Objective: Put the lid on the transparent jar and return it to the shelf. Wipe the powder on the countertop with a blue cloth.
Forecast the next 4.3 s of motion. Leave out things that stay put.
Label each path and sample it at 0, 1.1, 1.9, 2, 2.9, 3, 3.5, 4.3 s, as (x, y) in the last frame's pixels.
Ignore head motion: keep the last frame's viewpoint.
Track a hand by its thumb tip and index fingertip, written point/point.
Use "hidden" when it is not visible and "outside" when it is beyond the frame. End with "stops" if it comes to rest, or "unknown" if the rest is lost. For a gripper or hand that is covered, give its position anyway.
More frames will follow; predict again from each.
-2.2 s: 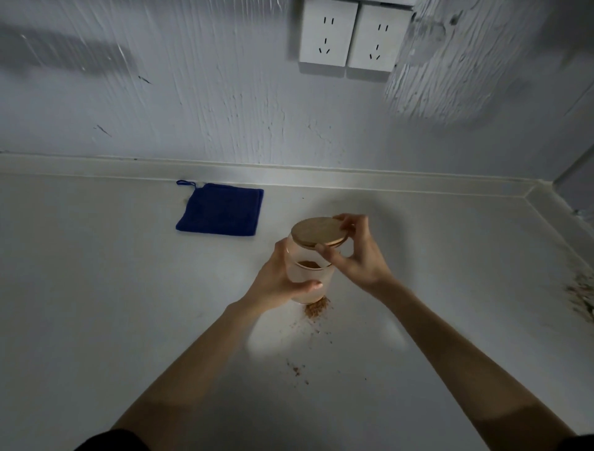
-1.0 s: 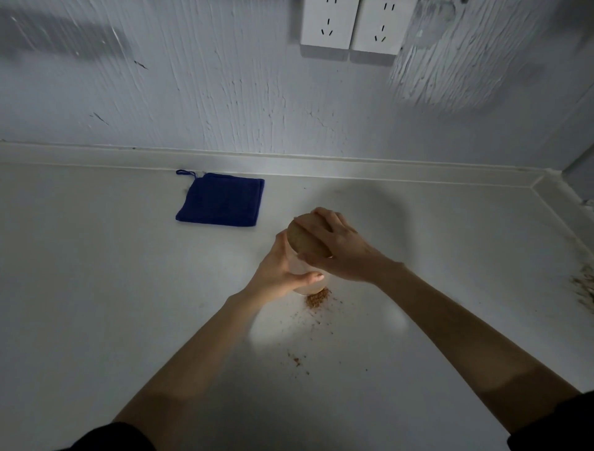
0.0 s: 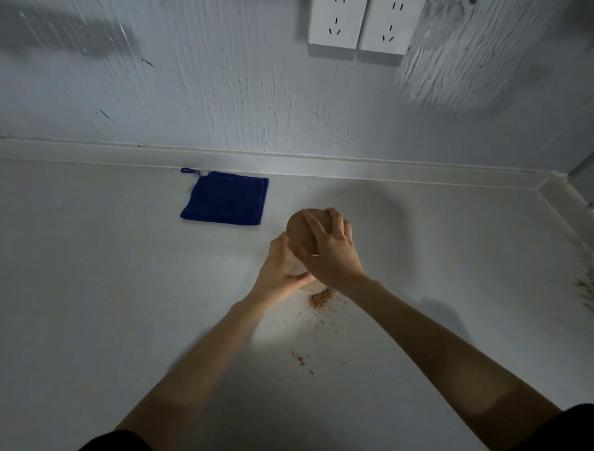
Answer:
transparent jar with brown powder: (303, 264) (322, 215) hidden hidden hidden hidden hidden hidden
round wooden lid: (309, 231) (330, 179) hidden hidden hidden hidden hidden hidden
left hand: (323, 268)/(300, 227) (341, 218)/(313, 162) unknown
right hand: (290, 242)/(302, 208) (332, 213)/(351, 155) unknown

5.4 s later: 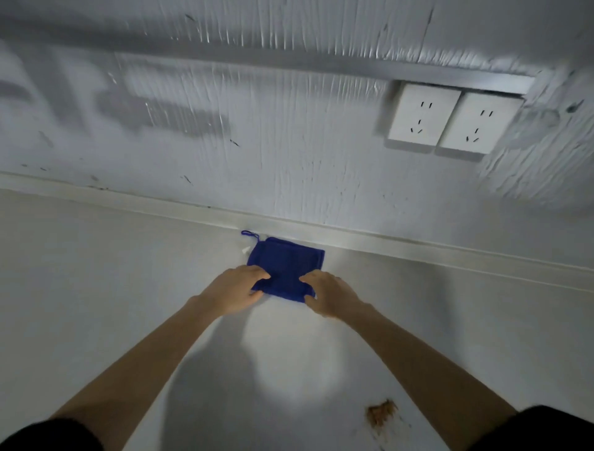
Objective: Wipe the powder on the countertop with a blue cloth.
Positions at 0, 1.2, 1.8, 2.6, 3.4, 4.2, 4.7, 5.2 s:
blue cloth: (285, 269) (283, 271) (286, 358) outside outside (370, 320) (370, 282) (372, 281)
left hand: (263, 286)/(270, 272) (282, 292)/(283, 266) (289, 410)/(281, 379) outside (375, 447)/(357, 418) (382, 317)/(368, 299) (381, 276)/(367, 255) (380, 283)/(366, 257)
right hand: (305, 294)/(301, 273) (303, 296)/(285, 273) (320, 405)/(290, 372) outside outside/(415, 431) (396, 314)/(397, 287) (388, 276)/(389, 257) (385, 279)/(388, 257)

